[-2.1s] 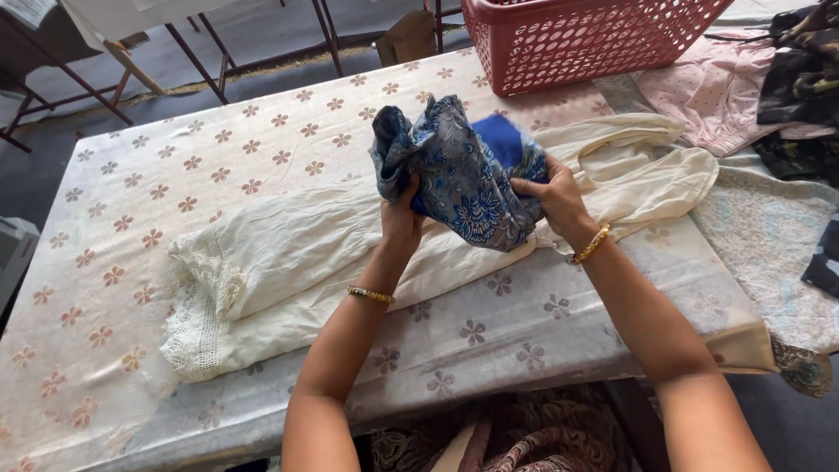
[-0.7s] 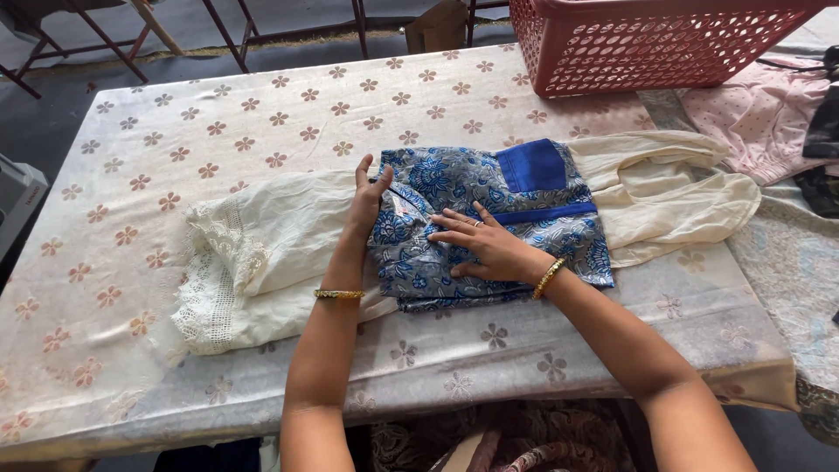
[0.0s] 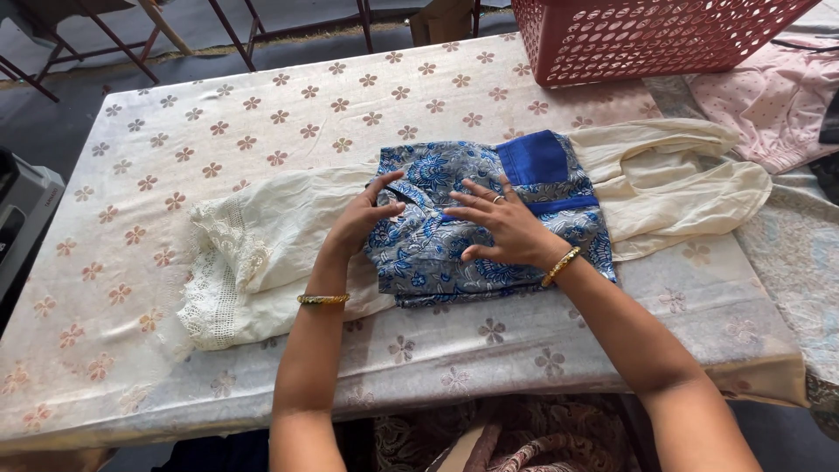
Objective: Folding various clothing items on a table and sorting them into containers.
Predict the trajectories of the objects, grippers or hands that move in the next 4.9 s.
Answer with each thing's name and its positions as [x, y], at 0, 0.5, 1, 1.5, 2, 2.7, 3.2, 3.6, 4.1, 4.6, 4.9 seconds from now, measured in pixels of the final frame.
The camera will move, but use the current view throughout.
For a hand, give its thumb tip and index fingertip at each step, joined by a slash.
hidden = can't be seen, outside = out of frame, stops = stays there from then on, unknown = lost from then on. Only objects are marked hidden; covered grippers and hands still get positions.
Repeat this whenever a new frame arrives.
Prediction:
blue floral patterned shirt: [488, 218] [491, 217] [483, 218] [495, 224] [490, 223] [488, 220] [485, 219] [541, 231] [621, 254] [631, 261] [642, 265]
left hand: [404, 210]/[402, 173] [406, 225]/[405, 191] [445, 229]/[441, 195] [480, 243]/[470, 194] [490, 239]/[480, 190] [509, 175]/[502, 141] [528, 200]/[512, 160] [496, 230]/[486, 194] [528, 251]/[529, 210] [544, 274]/[566, 208] [554, 277]/[583, 202]
right hand: [460, 263]/[443, 212] [475, 247]/[463, 199] [498, 217]/[500, 178] [564, 197]/[584, 148] [563, 206]/[552, 151] [603, 160]/[583, 116] [586, 144]/[576, 143] [625, 214]/[620, 174] [741, 294]/[749, 229] [715, 324]/[727, 248] [722, 329]/[747, 250]

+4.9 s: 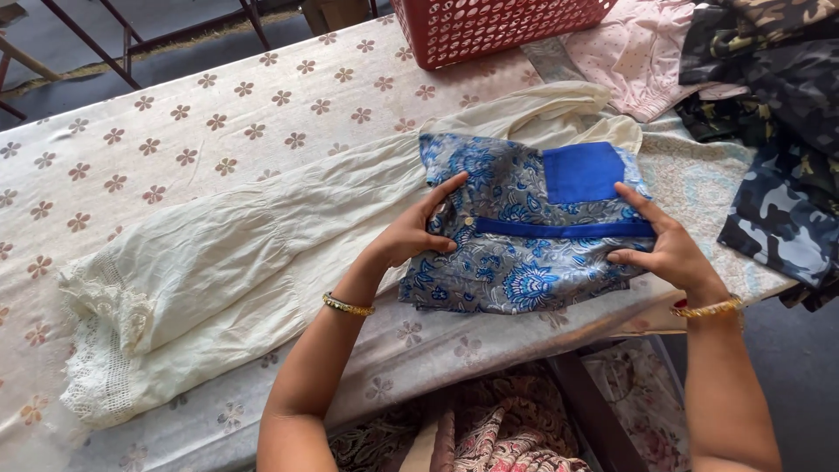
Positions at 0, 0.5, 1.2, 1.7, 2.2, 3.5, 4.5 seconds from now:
blue floral patterned shirt: [531, 223] [705, 258] [725, 377] [625, 400] [626, 393] [636, 390] hidden
cream dress with lace hem: [334, 229] [334, 229] [334, 229] [334, 229] [334, 229] [334, 229] [370, 223]
left hand: [455, 253]/[467, 176] [592, 256]/[670, 193] [720, 366]/[713, 370] [686, 363]/[684, 365] [715, 357]/[715, 360] [301, 260]/[283, 219] [151, 319]/[65, 318]
right hand: [607, 264]/[614, 189] [750, 329]/[797, 250] [705, 390]/[752, 365] [616, 422]/[646, 405] [607, 452]/[643, 450] [554, 197]/[551, 180] [445, 203]/[431, 159]

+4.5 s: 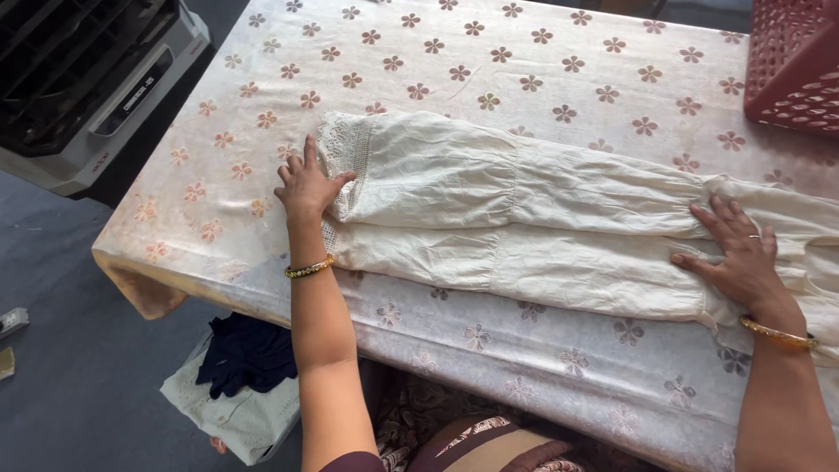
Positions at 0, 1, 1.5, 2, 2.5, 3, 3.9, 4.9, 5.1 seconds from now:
cream dress with lace hem: [577, 226] [574, 221] [599, 231] [567, 231] [563, 230] [547, 221] [561, 226] stops
left hand: [357, 177]/[307, 135] [326, 186]/[327, 181] [449, 162]/[451, 131] [454, 182]/[449, 145] [473, 187]/[470, 147] [746, 230]/[769, 224] [759, 243]/[785, 213] [754, 230]/[779, 218] [771, 240]/[780, 232]
right hand: [672, 261]/[691, 209] [470, 200]/[460, 191] [459, 242]/[447, 216] [630, 243]/[633, 204] outside outside outside outside outside

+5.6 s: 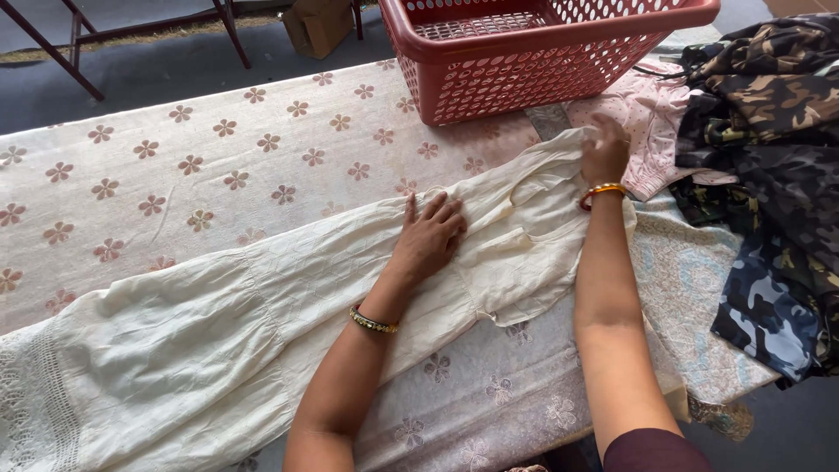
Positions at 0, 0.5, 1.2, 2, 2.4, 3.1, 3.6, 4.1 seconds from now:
cream dress with lace hem: [330, 295] [329, 297] [329, 298] [327, 297] [328, 295] [329, 297] [359, 287] [380, 299]
left hand: [461, 235]/[462, 227] [460, 238]/[462, 227] [460, 239]/[462, 226] [460, 240]/[462, 227] [460, 239]/[462, 226] [461, 235]/[458, 219] [554, 205]/[551, 192] [579, 120]/[569, 115]
right hand: [580, 140]/[586, 119] [603, 126]/[614, 123] [596, 127]/[607, 118] [576, 147]/[577, 128] [576, 136]/[579, 127] [592, 141]/[596, 131] [600, 135]/[606, 121] [621, 130]/[622, 127]

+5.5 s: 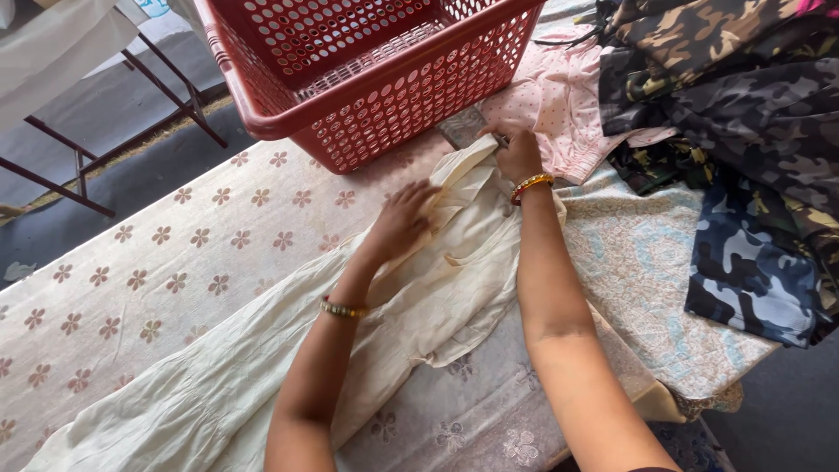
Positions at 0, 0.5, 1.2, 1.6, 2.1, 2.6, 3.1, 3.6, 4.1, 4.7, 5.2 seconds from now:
cream dress with lace hem: [295, 347] [287, 359] [285, 371] [290, 368] [292, 362] [279, 387] [280, 382] [280, 383] [295, 374] [301, 365] [286, 379]
left hand: [434, 219]/[439, 184] [413, 221]/[420, 197] [427, 212]/[420, 200] [472, 241]/[470, 201] [464, 242]/[471, 210] [471, 357]/[470, 346] [445, 340]/[457, 316] [444, 340]/[456, 304] [550, 232]/[559, 199] [540, 221]/[554, 217] [503, 326]/[521, 300]
right hand: [492, 144]/[481, 130] [494, 138]/[494, 139] [494, 147]/[498, 145] [527, 138]/[532, 124] [554, 213]/[560, 197] [555, 220]/[550, 203] [558, 225]/[560, 220] [562, 216]/[572, 192] [554, 226]/[556, 200] [553, 234]/[550, 210] [544, 237]/[550, 214]

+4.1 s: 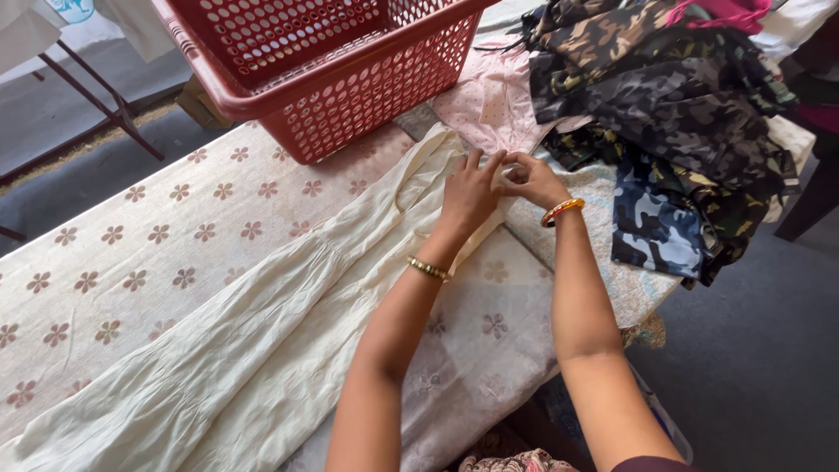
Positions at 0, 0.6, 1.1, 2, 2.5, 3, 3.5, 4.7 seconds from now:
cream dress with lace hem: [269, 344] [274, 334] [260, 349] [253, 360] [253, 363] [253, 373] [260, 378] [285, 341]
left hand: [497, 185]/[502, 156] [489, 178]/[500, 174] [465, 273]/[478, 248] [410, 284]/[424, 264] [413, 289]/[421, 264] [436, 286]/[428, 255] [281, 377]/[264, 334] outside
right hand: [501, 187]/[501, 165] [501, 196]/[496, 175] [494, 199]/[497, 179] [484, 197]/[487, 187] [466, 222]/[465, 209] [472, 209]/[472, 190] [453, 194]/[446, 183] outside

